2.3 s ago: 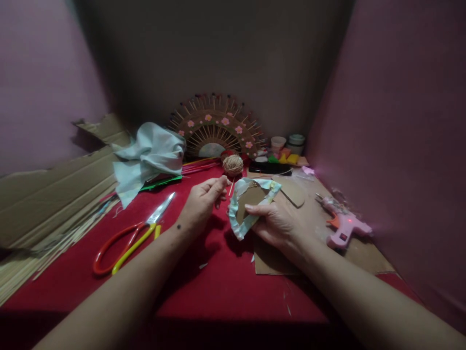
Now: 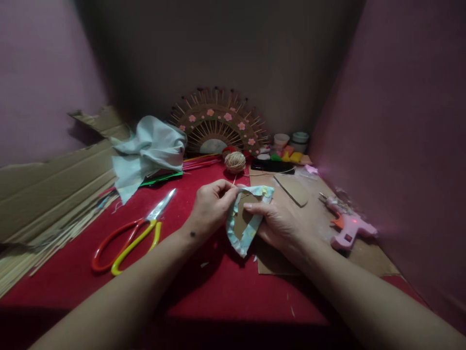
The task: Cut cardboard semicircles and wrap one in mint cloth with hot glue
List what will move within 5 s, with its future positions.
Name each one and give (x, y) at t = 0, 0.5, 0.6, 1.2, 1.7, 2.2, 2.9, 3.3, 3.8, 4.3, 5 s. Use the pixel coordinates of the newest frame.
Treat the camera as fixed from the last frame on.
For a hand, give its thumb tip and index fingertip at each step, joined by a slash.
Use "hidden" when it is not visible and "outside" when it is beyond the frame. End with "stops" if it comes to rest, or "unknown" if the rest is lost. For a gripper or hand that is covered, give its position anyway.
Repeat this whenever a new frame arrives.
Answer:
cardboard semicircle wrapped in mint cloth: (247, 217) (249, 215) (248, 214) (248, 218) (249, 215) (247, 217) (247, 222) (250, 223) (250, 225) (249, 217) (253, 200)
left hand: (242, 188)/(240, 197) (243, 193)/(245, 198) (239, 187)/(240, 193) (248, 196)/(242, 204) (242, 185)/(240, 191) (247, 191)/(245, 193) (242, 195)/(253, 193) (248, 211)/(258, 192) (250, 204)/(259, 189) (238, 187)/(248, 185) (244, 189)/(244, 188)
right hand: (245, 208)/(241, 193) (246, 207)/(244, 193) (246, 206)/(243, 193) (247, 208)/(242, 190) (247, 207)/(243, 186) (247, 208)/(243, 184) (243, 211)/(242, 193) (246, 211)/(243, 187) (247, 212)/(243, 192) (249, 208)/(246, 184) (253, 195)/(254, 180)

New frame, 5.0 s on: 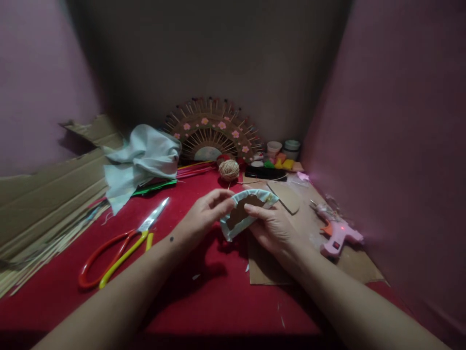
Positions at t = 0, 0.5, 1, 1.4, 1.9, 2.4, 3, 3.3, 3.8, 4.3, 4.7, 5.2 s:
cardboard semicircle wrapped in mint cloth: (245, 211) (240, 204) (243, 205) (241, 207) (241, 208) (241, 208) (242, 208) (242, 208) (244, 209) (237, 207) stops
left hand: (236, 201)/(236, 198) (233, 207)/(231, 211) (235, 208)/(230, 212) (237, 208)/(230, 212) (237, 209)/(230, 215) (239, 209)/(233, 214) (240, 210)/(235, 213) (241, 209)/(236, 211) (240, 211)/(236, 213) (238, 206)/(236, 203) stops
right hand: (245, 207)/(246, 191) (259, 189)/(259, 192) (250, 197)/(257, 195) (249, 199)/(255, 196) (250, 197)/(253, 196) (251, 199)/(252, 195) (251, 200)/(253, 194) (248, 202)/(252, 192) (249, 199)/(252, 195) (258, 193)/(251, 183) (251, 196)/(247, 189) (243, 213)/(242, 193)

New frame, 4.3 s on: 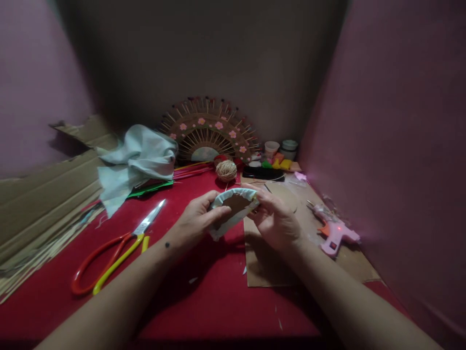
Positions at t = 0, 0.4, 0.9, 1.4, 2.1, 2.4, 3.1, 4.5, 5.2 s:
cardboard semicircle wrapped in mint cloth: (234, 209) (235, 210) (232, 209) (228, 213) (229, 214) (231, 216) (231, 216) (239, 224) (245, 234)
left hand: (235, 208)/(233, 205) (233, 209)/(231, 208) (232, 206)/(233, 205) (231, 206)/(232, 203) (233, 208)/(231, 192) (234, 209)/(233, 194) (234, 210)/(237, 195) (223, 195)/(219, 204) (233, 210)/(232, 218)
right hand: (254, 195)/(247, 185) (248, 198)/(244, 191) (240, 216)/(239, 195) (255, 192)/(246, 186) (252, 194)/(247, 188) (254, 198)/(251, 189) (251, 193)/(243, 198) (249, 195)/(249, 197) (243, 202)/(244, 212)

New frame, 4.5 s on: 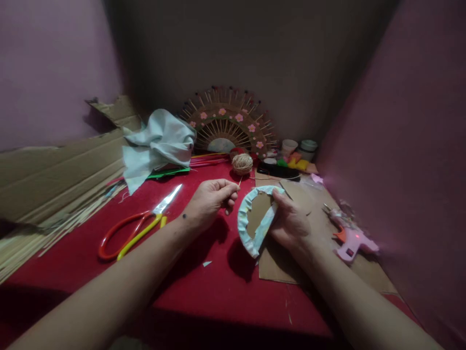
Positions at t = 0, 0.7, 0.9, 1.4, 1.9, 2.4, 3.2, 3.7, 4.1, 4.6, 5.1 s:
cardboard semicircle wrapped in mint cloth: (256, 216) (262, 226) (263, 229) (262, 232) (260, 239) (262, 237) (265, 224) (262, 223) (263, 219) (268, 214) (268, 214)
left hand: (243, 186)/(238, 193) (253, 202)/(249, 209) (253, 206)/(249, 211) (252, 212)/(246, 217) (245, 218)/(243, 222) (249, 225)/(244, 227) (255, 215)/(248, 218) (253, 216)/(244, 214) (250, 204)/(245, 197) (260, 210)/(266, 201) (257, 207)/(251, 210)
right hand: (269, 189)/(268, 191) (263, 195)/(263, 205) (261, 197)/(262, 207) (256, 201)/(260, 213) (253, 205)/(259, 221) (253, 205)/(262, 220) (264, 193)/(264, 201) (252, 209)/(254, 206) (256, 201)/(256, 198) (266, 191)/(267, 191) (266, 193)/(267, 194)

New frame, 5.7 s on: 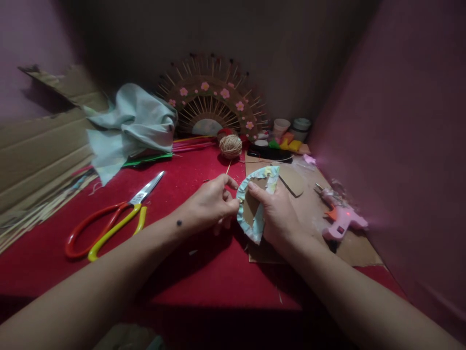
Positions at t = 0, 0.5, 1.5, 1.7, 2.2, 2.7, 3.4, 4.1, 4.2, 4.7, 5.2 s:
left hand: (241, 204)/(240, 193) (251, 193)/(240, 171) (258, 211)/(249, 210) (250, 198)/(248, 207) (251, 191)/(240, 192) (240, 179)/(236, 193) (246, 186)/(242, 206) (246, 192)/(230, 213) (245, 191)/(231, 212) (243, 191)/(232, 215) (239, 180)/(236, 211)
right hand: (247, 182)/(251, 184) (247, 179)/(249, 181) (257, 176)/(260, 178) (258, 174)/(262, 175) (254, 176)/(258, 176) (247, 186)/(243, 176) (251, 188)/(244, 192) (257, 178)/(253, 180) (249, 184)/(244, 186) (244, 191)/(240, 195) (241, 191)/(234, 193)

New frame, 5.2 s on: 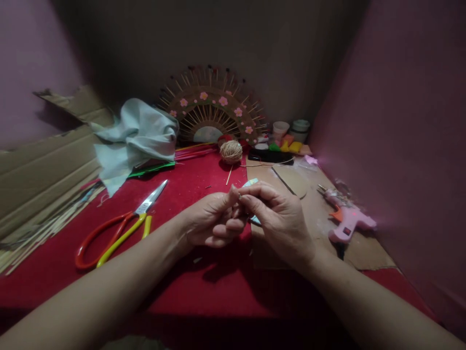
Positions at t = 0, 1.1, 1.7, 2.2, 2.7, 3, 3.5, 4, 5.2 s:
cardboard semicircle wrapped in mint cloth: (253, 201) (253, 201) (253, 201) (253, 201) (253, 201) (253, 201) (253, 201) (253, 201) (241, 254)
left hand: (239, 186)/(237, 216) (237, 181)/(239, 215) (242, 180)/(250, 219) (229, 169)/(247, 215) (248, 197)/(245, 202) (244, 202)/(241, 201) (244, 207)/(245, 207) (238, 183)/(231, 202) (152, 246)/(149, 248)
right hand: (241, 196)/(234, 199) (243, 196)/(239, 198) (242, 197)/(242, 202) (243, 197)/(239, 203) (251, 190)/(248, 194) (247, 188)/(248, 192) (247, 197)/(241, 203) (245, 187)/(248, 191) (250, 182)/(252, 189)

